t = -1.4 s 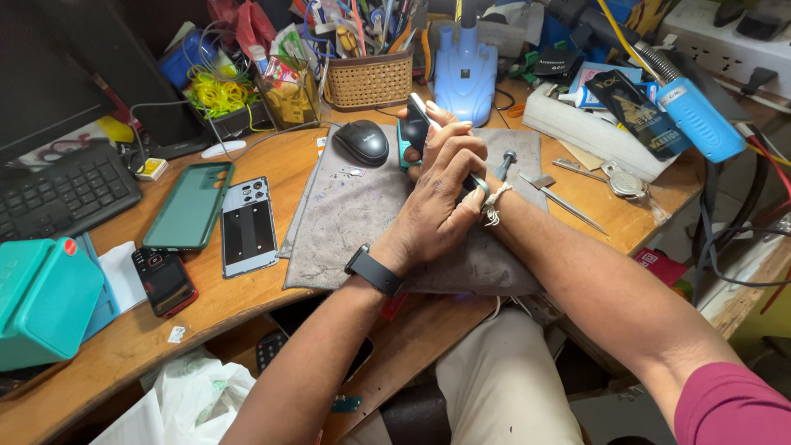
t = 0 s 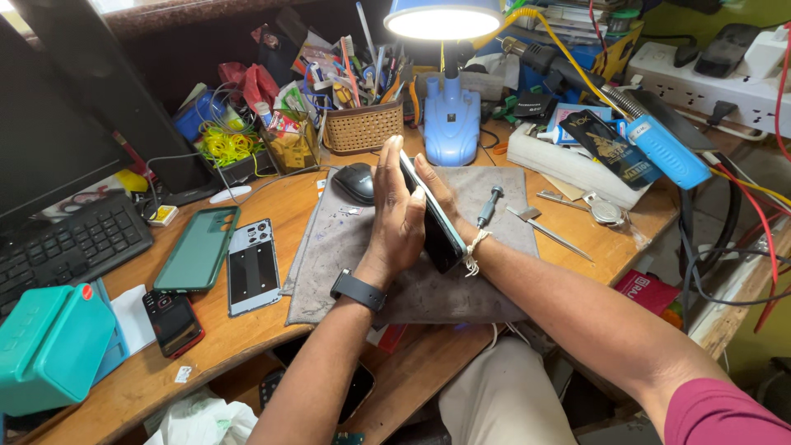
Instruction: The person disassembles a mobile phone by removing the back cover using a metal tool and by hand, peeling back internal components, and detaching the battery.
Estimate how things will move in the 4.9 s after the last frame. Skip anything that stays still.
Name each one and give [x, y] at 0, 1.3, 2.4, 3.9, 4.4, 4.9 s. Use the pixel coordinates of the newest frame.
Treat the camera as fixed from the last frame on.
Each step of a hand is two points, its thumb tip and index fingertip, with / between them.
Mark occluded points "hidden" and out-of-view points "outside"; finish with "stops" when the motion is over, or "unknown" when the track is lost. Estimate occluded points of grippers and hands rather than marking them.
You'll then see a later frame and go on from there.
opened smartphone body: [434, 216] [358, 187] [352, 200] [366, 207] [370, 221] [372, 234]
light blue phone frame: [436, 208] [361, 182] [352, 200] [369, 207] [372, 221] [375, 235]
left hand: [419, 190]/[399, 140] [307, 154]/[319, 152] [286, 169]/[315, 153] [339, 176]/[355, 177] [339, 196]/[349, 192] [334, 229]/[359, 189]
right hand: [423, 160]/[396, 166] [396, 203]/[374, 216] [380, 248]/[364, 176] [384, 254]/[354, 196] [380, 265]/[359, 211] [378, 230]/[367, 182]

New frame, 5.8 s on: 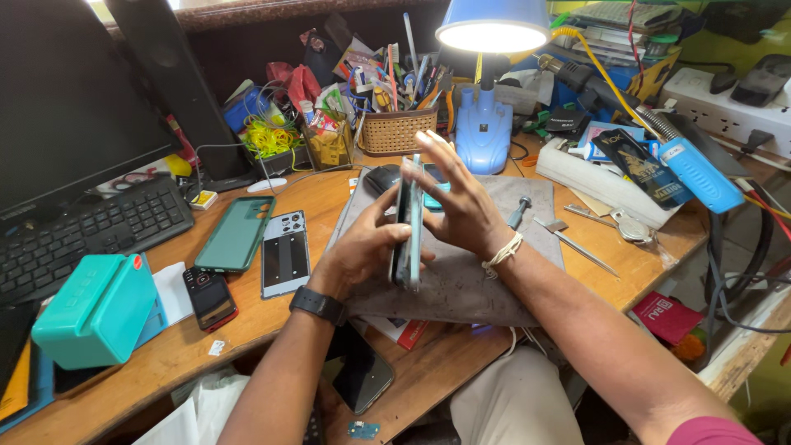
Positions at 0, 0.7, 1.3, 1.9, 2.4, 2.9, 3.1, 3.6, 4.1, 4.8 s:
opened smartphone body: [404, 229] [430, 227] [426, 205] [437, 210] [447, 207] [434, 216] stops
light blue phone frame: [415, 225] [438, 223] [437, 206] [446, 210] [453, 204] [441, 216] stops
left hand: [404, 228]/[411, 186] [435, 226]/[430, 185] [450, 225]/[407, 162] [462, 234]/[426, 163] [446, 248]/[430, 161] [450, 238]/[420, 166] [450, 241]/[420, 166] [451, 245]/[423, 163] [450, 247]/[422, 165] [446, 218]/[426, 174]
right hand: [416, 204]/[397, 178] [440, 176]/[427, 163] [447, 184]/[434, 156] [463, 164]/[455, 155] [477, 165]/[462, 168] [468, 167]/[450, 161] [468, 168]/[453, 166] [476, 165]/[454, 164] [476, 167]/[454, 166] [474, 167]/[458, 160]

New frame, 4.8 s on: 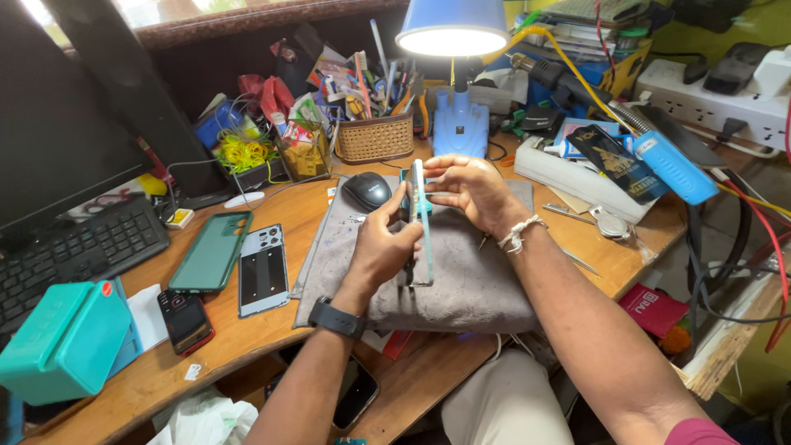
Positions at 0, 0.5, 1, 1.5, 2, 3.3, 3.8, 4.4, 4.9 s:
opened smartphone body: [409, 226] [407, 220] [407, 220] [421, 217] [393, 218] [412, 261] stops
light blue phone frame: [423, 222] [428, 218] [422, 220] [432, 212] [408, 204] [412, 261] stops
left hand: [420, 227]/[399, 183] [432, 233]/[381, 169] [433, 242]/[368, 179] [437, 247]/[378, 179] [396, 215]/[381, 172] [355, 215]/[429, 219] [366, 217]/[434, 227] [368, 216]/[425, 216] [388, 227]/[429, 219]
right hand: [447, 173]/[431, 167] [437, 171]/[414, 161] [434, 179]/[422, 162] [447, 165]/[443, 160] [412, 181]/[401, 155] [401, 223]/[386, 187] [414, 207]/[399, 178] [419, 198]/[415, 188] [424, 183]/[422, 173]

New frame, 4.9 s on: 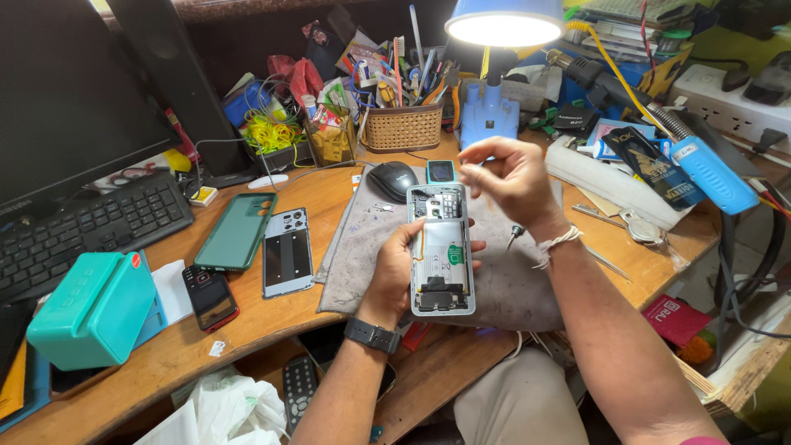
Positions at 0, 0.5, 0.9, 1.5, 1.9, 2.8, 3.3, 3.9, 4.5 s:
opened smartphone body: [441, 250] [433, 244] [437, 249] [433, 247] [434, 247] [433, 244] [424, 245] stops
light blue phone frame: [441, 250] [427, 234] [427, 235] [425, 234] [431, 236] [441, 240] [434, 241] [444, 222] [591, 217]
black motherboard cover: [439, 204] [431, 202] [448, 208] [467, 186] [474, 193] [490, 207] stops
silver phone battery with green tab: [442, 250] [437, 246] [441, 251] [436, 250] [435, 249] [436, 249] [428, 247] stops
left hand: [423, 217]/[464, 213] [389, 208]/[446, 200] [397, 208]/[449, 209] [393, 208]/[446, 209] [393, 208]/[446, 213] [403, 212]/[449, 221] [392, 211]/[437, 209] [361, 211]/[436, 209] [355, 211]/[431, 195]
right hand: [463, 175]/[461, 165] [455, 224]/[442, 200] [450, 224]/[439, 205] [477, 164]/[484, 159] [433, 215]/[430, 205] [447, 186]/[444, 185] [462, 173]/[445, 171] [460, 184]/[446, 160] [584, 175]/[572, 163]

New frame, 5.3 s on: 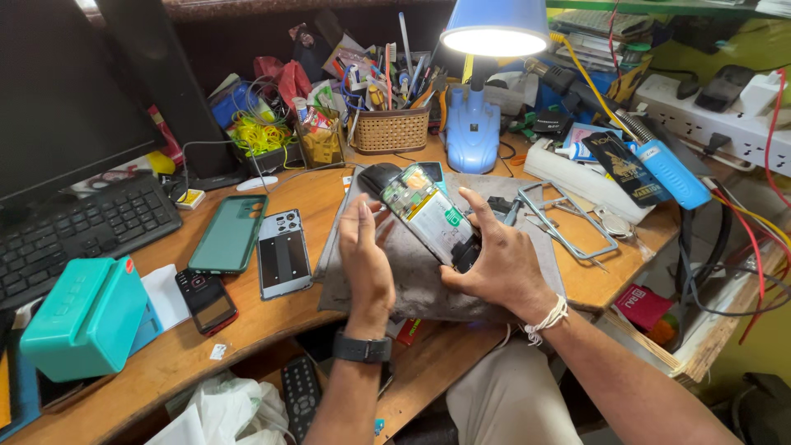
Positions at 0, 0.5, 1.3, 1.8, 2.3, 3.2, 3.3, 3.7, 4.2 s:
opened smartphone body: [435, 220] [405, 167] [413, 195] [418, 201] [411, 194] [398, 191] [391, 179] [443, 173] [431, 202]
silver phone battery with green tab: [439, 224] [408, 174] [415, 200] [420, 206] [413, 199] [401, 194] [393, 182] [447, 171] [431, 198]
left hand: [347, 211]/[372, 191] [359, 139]/[406, 134] [367, 146]/[421, 150] [378, 149]/[425, 156] [367, 147]/[421, 154] [347, 144]/[406, 151] [343, 144]/[401, 147] [327, 131]/[430, 138] [397, 150]/[453, 184]
right hand: [442, 270]/[465, 187] [405, 214]/[426, 148] [427, 177]/[427, 170] [428, 178]/[428, 174] [431, 177]/[436, 176] [414, 204]/[427, 192] [416, 200]/[436, 173] [476, 138]/[477, 125] [442, 181]/[446, 155]

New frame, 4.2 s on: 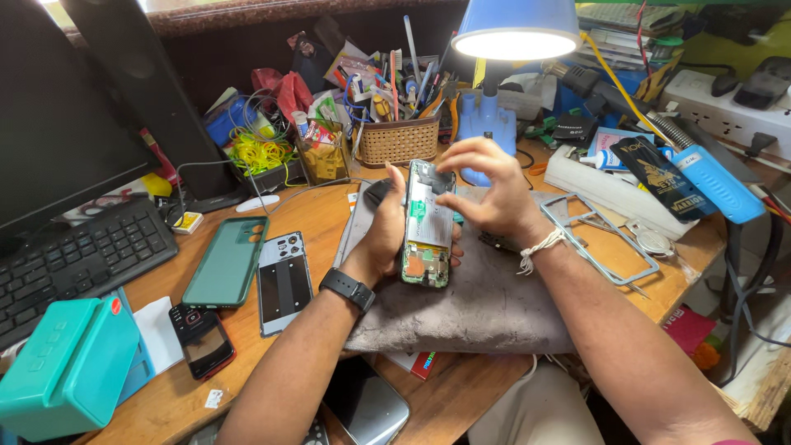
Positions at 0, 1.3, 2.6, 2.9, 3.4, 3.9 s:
left hand: [388, 167]/[454, 202] [405, 176]/[442, 191] [413, 182]/[411, 153] [418, 176]/[418, 155] [420, 179]/[424, 161] [415, 176]/[421, 153]
right hand: [441, 202]/[445, 173] [429, 203]/[427, 192] [434, 198]/[432, 194] [439, 194]/[440, 185] [434, 194]/[430, 199] [434, 195]/[426, 196]

